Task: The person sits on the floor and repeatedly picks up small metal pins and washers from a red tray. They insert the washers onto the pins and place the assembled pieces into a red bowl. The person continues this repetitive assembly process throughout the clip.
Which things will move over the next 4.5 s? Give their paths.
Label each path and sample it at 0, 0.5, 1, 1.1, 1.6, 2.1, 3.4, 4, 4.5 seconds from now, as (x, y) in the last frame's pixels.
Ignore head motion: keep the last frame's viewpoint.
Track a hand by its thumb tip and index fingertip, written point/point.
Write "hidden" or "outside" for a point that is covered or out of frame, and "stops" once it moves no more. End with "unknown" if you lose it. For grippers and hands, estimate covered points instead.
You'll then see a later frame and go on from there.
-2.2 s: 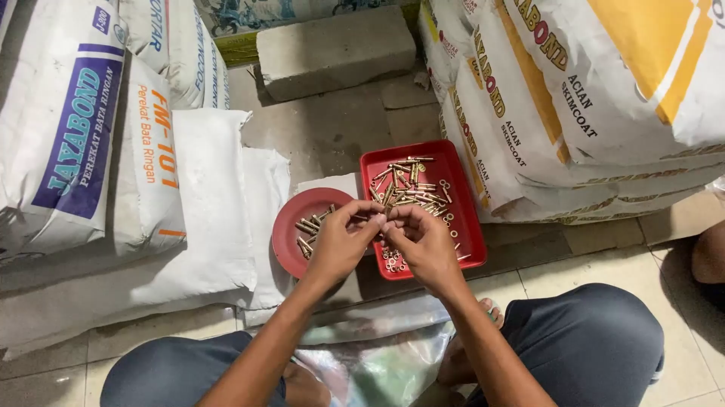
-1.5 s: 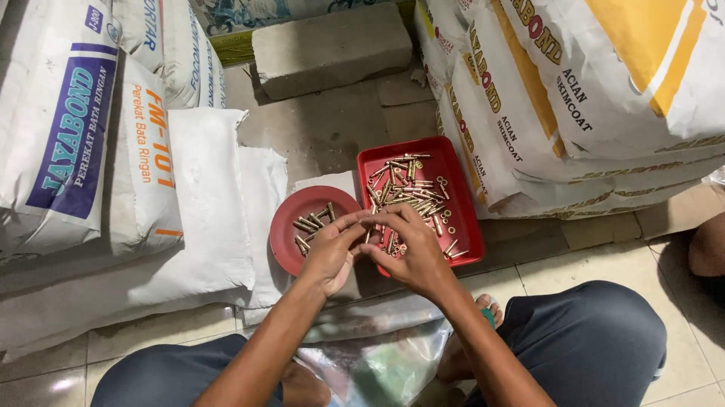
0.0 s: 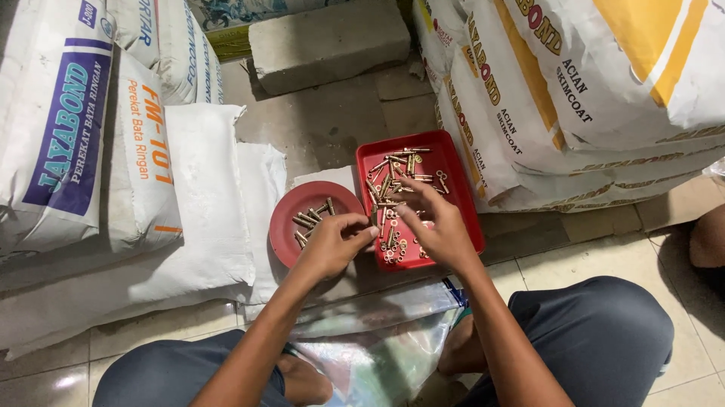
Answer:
left hand: (382, 237)/(375, 231) (372, 233)/(370, 224) (371, 235)/(371, 225) (370, 233)/(370, 223) (372, 235)/(371, 224) (370, 229)/(372, 223) stops
right hand: (398, 211)/(398, 177) (425, 256)/(431, 247) (421, 249)/(424, 242) (420, 247)/(424, 240) (406, 254)/(408, 251) (397, 248)/(400, 234) (395, 258)/(397, 255) (406, 239)/(408, 235) (409, 242)/(411, 239)

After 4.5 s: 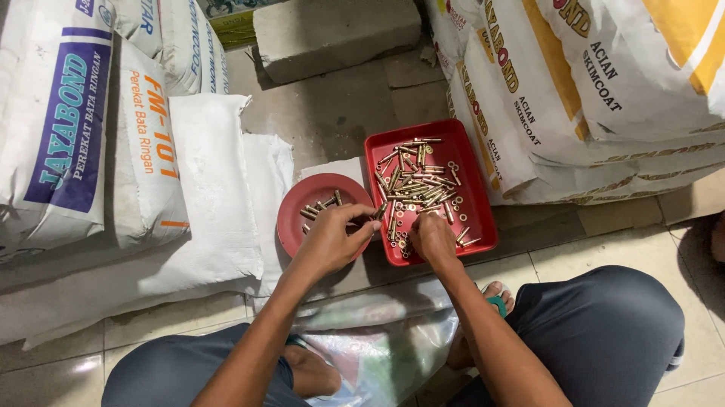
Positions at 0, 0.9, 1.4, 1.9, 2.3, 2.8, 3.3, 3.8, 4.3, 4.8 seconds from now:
brass anchor pin: (377, 216) (388, 213) (388, 213) (386, 210) (383, 212) (382, 213) (386, 215) (393, 217) stops
small metal nut: hidden hidden hidden hidden hidden hidden (416, 201) (405, 213) hidden hidden
right hand: (415, 234)/(417, 231) (406, 204)/(406, 192) (403, 206)/(399, 197) (413, 197)/(416, 187) (425, 240)/(426, 234) (423, 235)/(423, 231) (414, 203)/(417, 189) (413, 220)/(407, 207) (409, 218)/(409, 210) (407, 220)/(401, 206)

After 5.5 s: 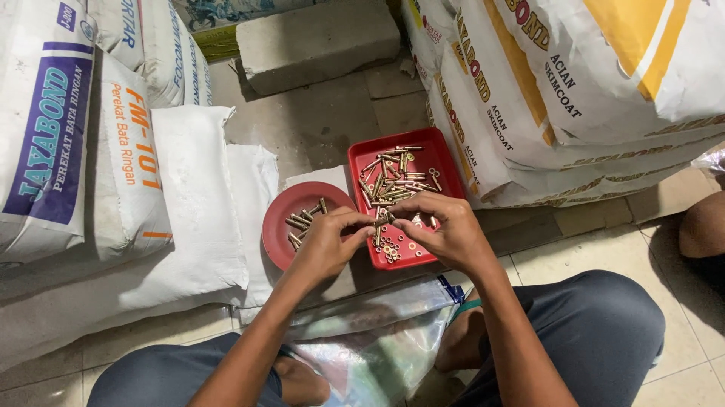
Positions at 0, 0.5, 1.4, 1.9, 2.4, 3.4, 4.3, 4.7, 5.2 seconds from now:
small metal nut: (391, 217) (391, 216) hidden hidden hidden (408, 190) (395, 207) stops
right hand: (399, 222)/(391, 211) (399, 222)/(393, 210) (401, 213)/(405, 212) (399, 207)/(391, 203) (375, 229)/(378, 225) (409, 198)/(408, 185) (403, 212)/(396, 202) (397, 214)/(390, 206) (401, 215)/(400, 210)

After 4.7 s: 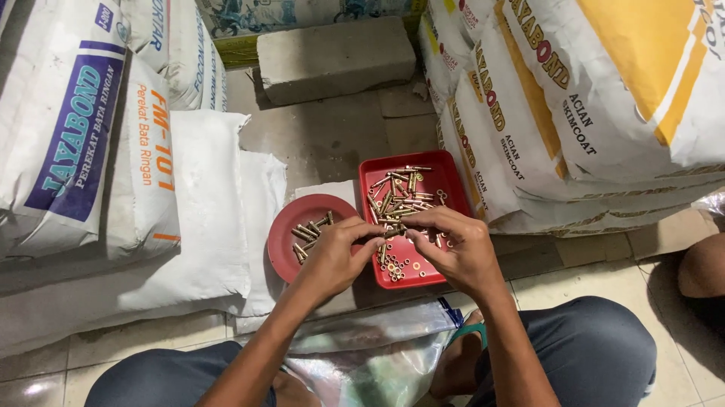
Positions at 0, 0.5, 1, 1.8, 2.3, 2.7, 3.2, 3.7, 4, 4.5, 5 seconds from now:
brass anchor pin: (391, 233) (397, 231) (399, 230) (403, 232) (404, 237) (401, 238) (402, 237) (396, 236) (366, 239) (339, 250) hidden
left hand: (377, 243)/(385, 232) (384, 243)/(391, 232) (388, 240)/(395, 230) (386, 245)/(394, 235) (387, 248)/(392, 239) (384, 249)/(391, 240) (385, 249)/(392, 239) (380, 248)/(389, 239) (352, 249)/(362, 245) (349, 263)/(340, 245) (392, 284)/(388, 268)
right hand: (409, 230)/(403, 222) (413, 232)/(412, 226) (415, 232)/(412, 217) (433, 226)/(434, 247) (424, 233)/(423, 224) (423, 244)/(417, 213) (419, 244)/(414, 230) (412, 241)/(407, 230) (374, 236)/(374, 233) (416, 227)/(418, 215) (432, 243)/(440, 226)

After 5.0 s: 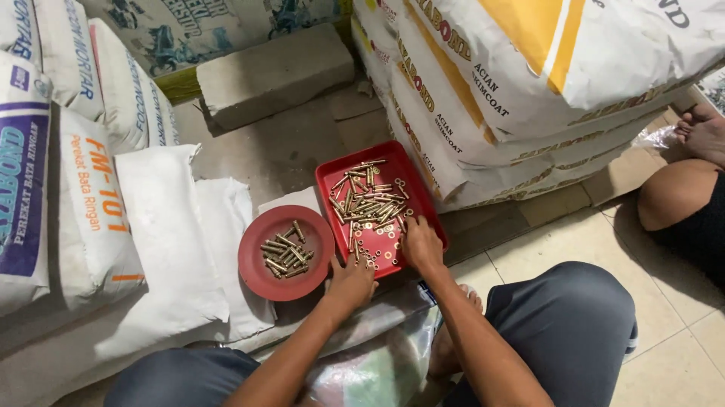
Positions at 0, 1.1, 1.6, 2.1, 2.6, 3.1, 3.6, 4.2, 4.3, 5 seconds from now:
brass anchor pin: hidden (336, 230) (335, 233) (341, 248) (337, 233) (347, 235) (354, 244) (344, 250) (344, 250) (343, 241)
left hand: (373, 286)/(367, 272) (345, 237)/(349, 238) (336, 232)/(344, 242) (343, 234)/(350, 250) (331, 232)/(340, 225) (342, 240)/(350, 236) (352, 255)/(355, 250) (339, 262)/(344, 254) (338, 264)/(344, 256) (340, 253)/(346, 242)
right hand: (404, 239)/(409, 221) (343, 245)/(344, 231) (338, 246)/(336, 214) (345, 273)/(328, 224) (344, 239)/(341, 230) (354, 234)/(360, 232) (363, 220)/(358, 228) (403, 249)/(408, 246) (404, 251)/(407, 249) (347, 235)/(345, 224)

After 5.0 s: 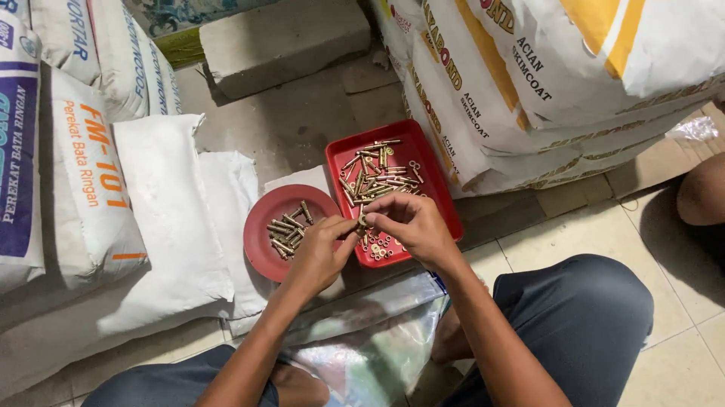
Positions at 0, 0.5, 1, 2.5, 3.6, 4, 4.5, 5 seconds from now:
right hand: (369, 220)/(366, 208) (371, 209)/(365, 196) (391, 247)/(389, 239) (374, 228)/(368, 209) (381, 230)/(379, 227) (382, 236)/(379, 229) (391, 219)/(381, 226) (378, 238)/(370, 220)

